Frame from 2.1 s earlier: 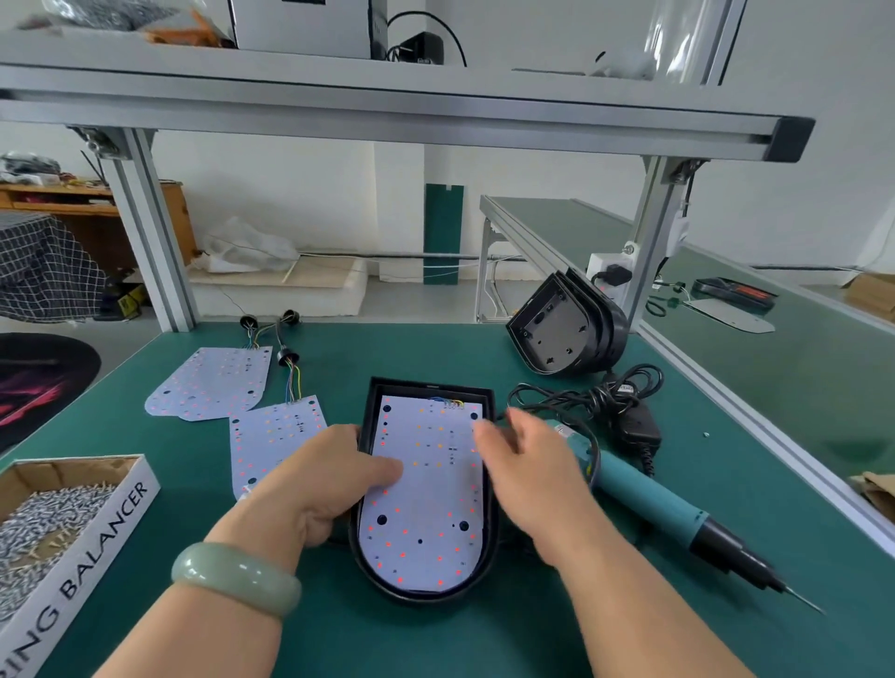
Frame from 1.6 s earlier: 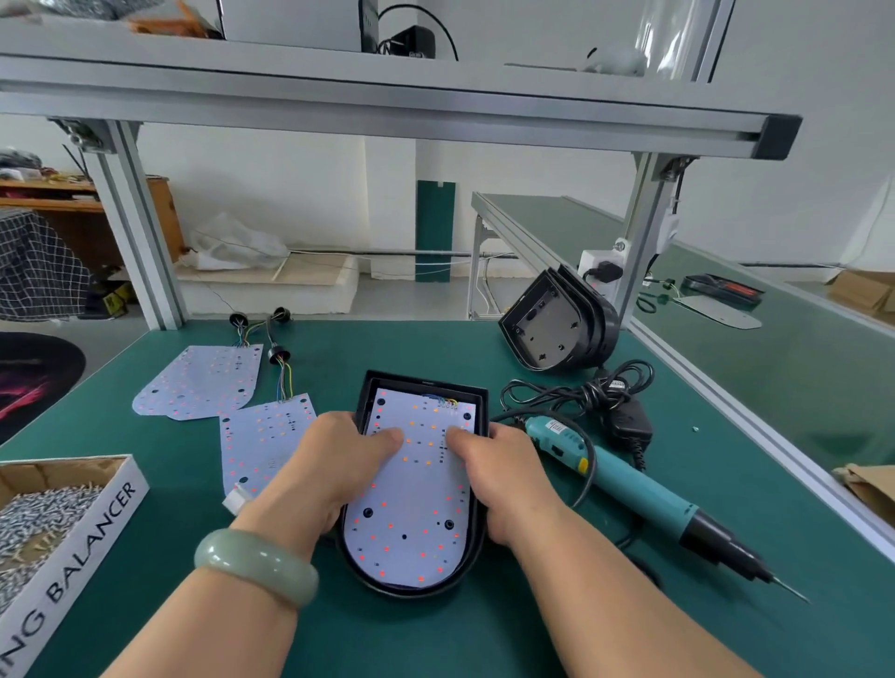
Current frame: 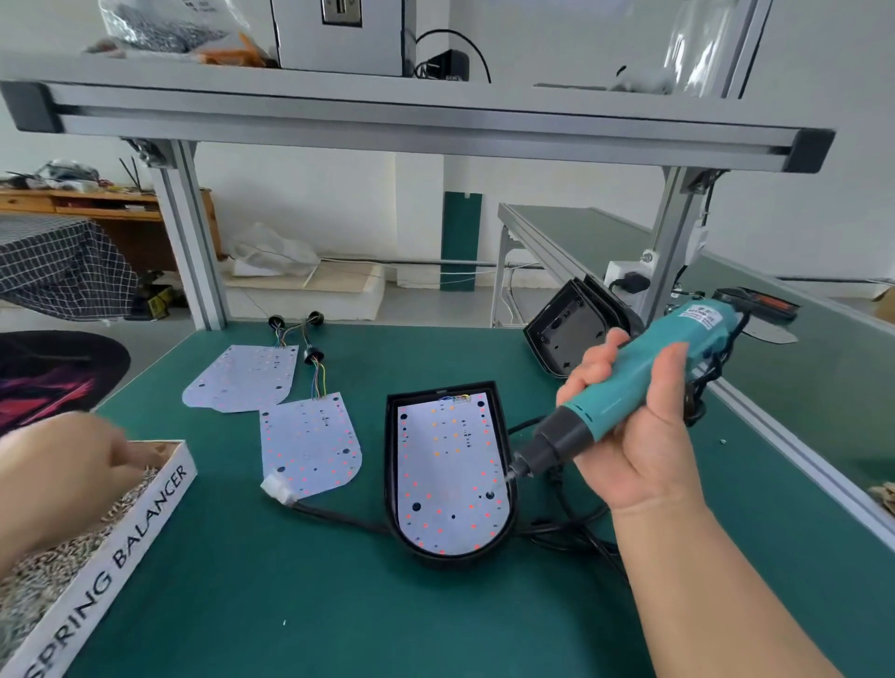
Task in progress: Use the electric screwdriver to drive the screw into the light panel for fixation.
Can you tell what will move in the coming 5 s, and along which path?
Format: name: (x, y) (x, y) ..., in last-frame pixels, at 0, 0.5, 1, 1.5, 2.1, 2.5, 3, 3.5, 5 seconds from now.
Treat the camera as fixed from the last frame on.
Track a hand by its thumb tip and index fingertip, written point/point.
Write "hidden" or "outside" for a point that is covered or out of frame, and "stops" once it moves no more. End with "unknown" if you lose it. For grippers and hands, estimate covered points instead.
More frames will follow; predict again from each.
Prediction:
black housing with LED panel and cable: (449, 472) (449, 472) (449, 472) (449, 472) (449, 472) (449, 472) (449, 472) (449, 472) (468, 474)
teal electric screwdriver: hidden (650, 425) (669, 423) (667, 426) (671, 431) (672, 431) (673, 427) (686, 428) (575, 317)
small silver screw: hidden hidden hidden hidden (503, 458) (502, 454) (500, 449) (493, 445) (495, 434)

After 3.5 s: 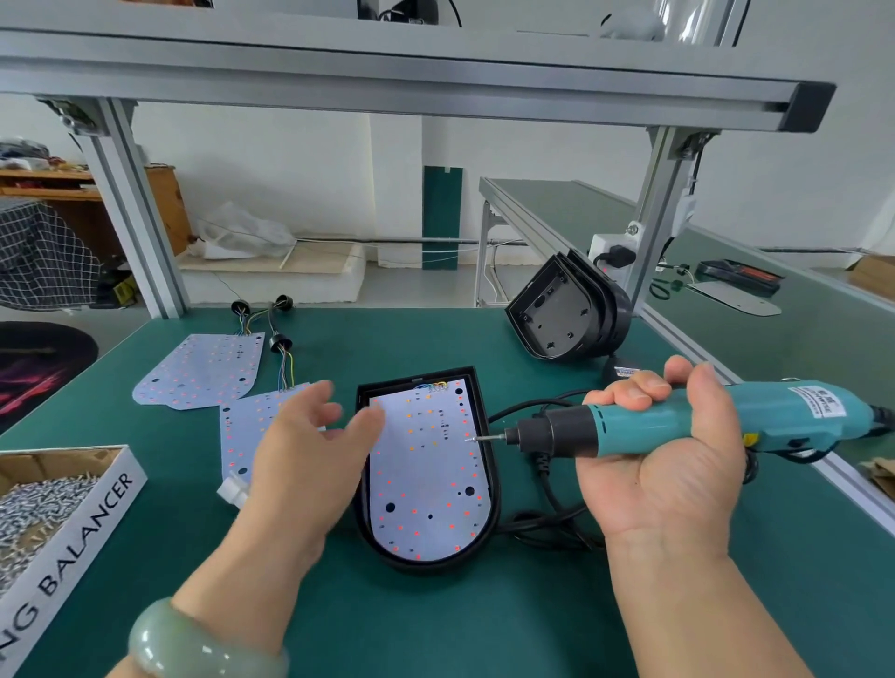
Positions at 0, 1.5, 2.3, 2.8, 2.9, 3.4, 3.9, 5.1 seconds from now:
black housing with LED panel and cable: (427, 468) (442, 480) (436, 476) (441, 486) stops
teal electric screwdriver: (685, 421) (562, 298) (686, 349) (710, 399) (706, 399) (685, 401) (674, 405) (652, 409)
left hand: (377, 402)/(339, 383) (443, 455)/(378, 431) (440, 417)/(401, 413) unknown
right hand: (685, 356)/(674, 369) (504, 296)/(520, 311) (614, 299)/(636, 315) (659, 341)/(667, 361) (653, 341)/(663, 361) (642, 342)/(648, 363) (637, 344)/(645, 368) (635, 345)/(633, 369)

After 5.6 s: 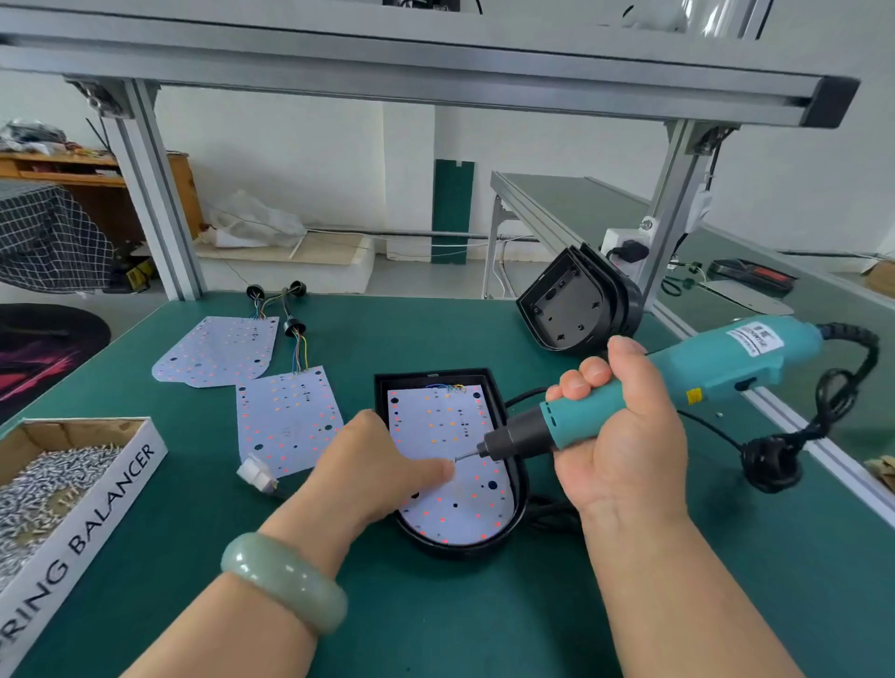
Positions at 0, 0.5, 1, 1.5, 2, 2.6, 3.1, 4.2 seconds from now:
teal electric screwdriver: (657, 384) (627, 362) (644, 365) (700, 373) (700, 379) (702, 383) (703, 386) (688, 393)
small silver screw: (456, 460) (458, 503) (457, 506) hidden hidden hidden hidden (470, 412)
left hand: (449, 464)/(402, 451) (449, 462)/(394, 449) (440, 429)/(398, 433) (448, 492)/(433, 495) (414, 405)/(427, 400) (440, 421)/(464, 412) (443, 402)/(441, 422) (465, 397)/(481, 417)
right hand: (603, 337)/(618, 356) (542, 353)/(557, 359) (564, 342)/(576, 346) (639, 325)/(652, 342) (648, 326)/(656, 347) (660, 324)/(670, 345) (665, 328)/(672, 344) (667, 334)/(668, 356)

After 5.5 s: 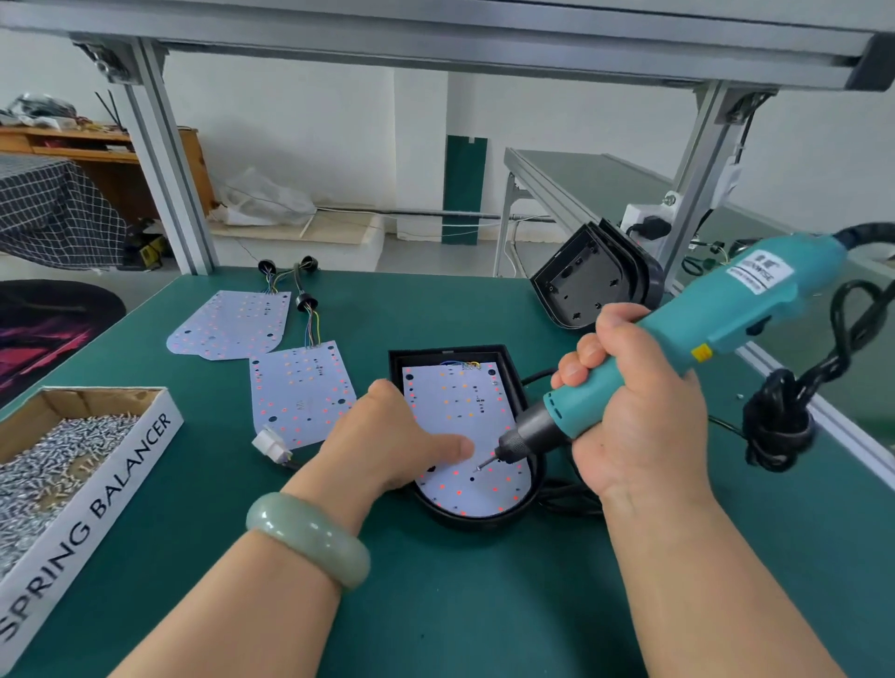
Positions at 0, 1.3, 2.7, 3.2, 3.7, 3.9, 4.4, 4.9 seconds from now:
black housing with LED panel and cable: (464, 433) (453, 427) (489, 446) stops
teal electric screwdriver: (675, 340) (552, 289) (723, 333) (724, 340) (719, 349) (726, 353) (725, 364) (716, 363)
left hand: (467, 447)/(411, 418) (478, 439)/(413, 408) (277, 343)/(263, 372) (97, 453)/(62, 483) (224, 354)/(217, 333) (387, 351)/(387, 351) (464, 391)/(470, 408) (479, 399)/(486, 422)
right hand: (589, 316)/(609, 326) (460, 329)/(481, 347) (661, 302)/(654, 284) (661, 305)/(655, 295) (672, 304)/(671, 297) (689, 299)/(684, 298) (701, 302)/(695, 314) (694, 302)/(687, 310)

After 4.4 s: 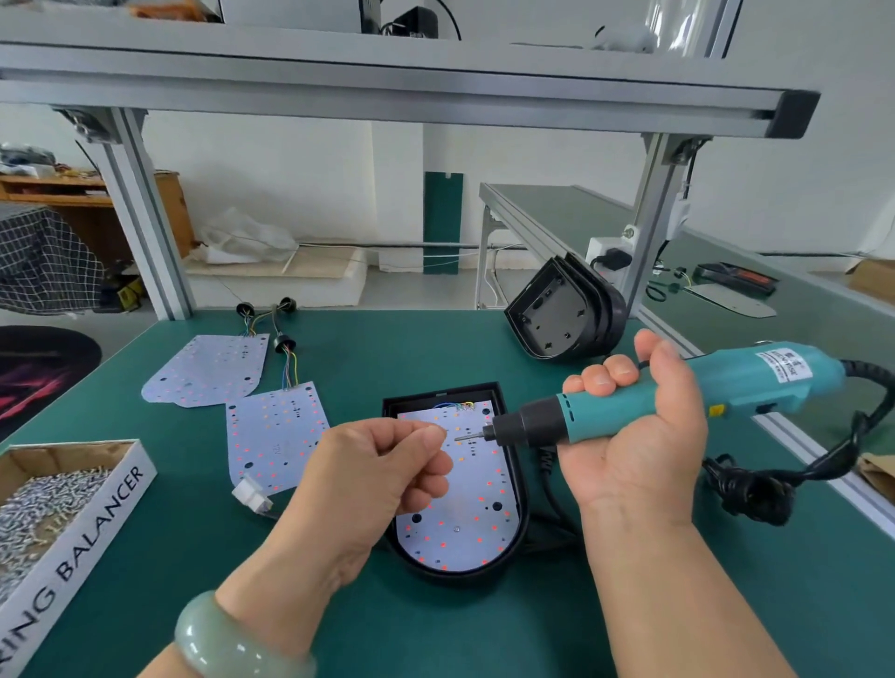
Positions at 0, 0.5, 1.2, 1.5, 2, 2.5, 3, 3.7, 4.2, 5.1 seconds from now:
black housing with LED panel and cable: (459, 482) (459, 482) (459, 482) (459, 482) (456, 484) (458, 484) (459, 485) (464, 482) (442, 487) (422, 465)
teal electric screwdriver: (671, 394) (662, 395) (659, 400) (661, 400) (578, 332) (518, 313) (442, 284) (485, 284) (601, 292) (646, 471)
small silver screw: hidden (461, 442) (467, 438) (456, 436) (421, 424) (405, 429) (401, 430) hidden hidden hidden
left hand: (435, 430)/(440, 447) (449, 437)/(456, 460) (459, 442)/(470, 436) (419, 414)/(398, 391) (439, 472)/(397, 481) (441, 468)/(393, 473) (437, 469)/(399, 471) (445, 468)/(413, 476) (422, 465)/(393, 474) (381, 444)/(364, 465)
right hand: (647, 338)/(641, 350) (639, 338)/(633, 346) (644, 343)/(633, 349) (654, 342)/(642, 350) (531, 298)/(541, 310) (470, 294)/(481, 303) (387, 293)/(410, 299) (425, 273)/(436, 280) (552, 247)/(562, 277) (653, 376)/(581, 436)

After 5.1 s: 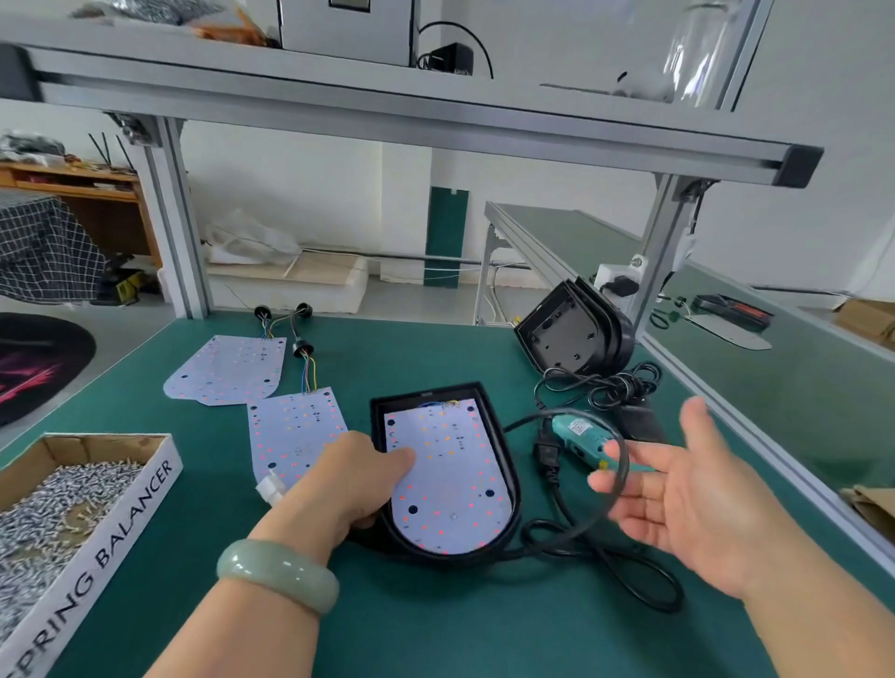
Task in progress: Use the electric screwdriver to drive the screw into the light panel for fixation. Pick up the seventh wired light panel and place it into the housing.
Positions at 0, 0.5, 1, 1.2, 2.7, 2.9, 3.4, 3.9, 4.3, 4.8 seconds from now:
black housing with LED panel and cable: (445, 472) (493, 466) hidden hidden hidden hidden hidden hidden hidden hidden
empty black plastic housing: (561, 331) (561, 331) (561, 331) (561, 331) (561, 331) (561, 331) (552, 329) (509, 308) (455, 410) (481, 391)
white wired LED panel: (294, 435) (294, 435) (294, 435) (294, 435) (294, 435) (294, 435) (294, 435) (294, 435) (316, 432) (314, 395)
left hand: (402, 451)/(385, 471) (457, 427)/(425, 463) unknown
right hand: (668, 400)/(596, 453) (531, 495)/(528, 465) unknown

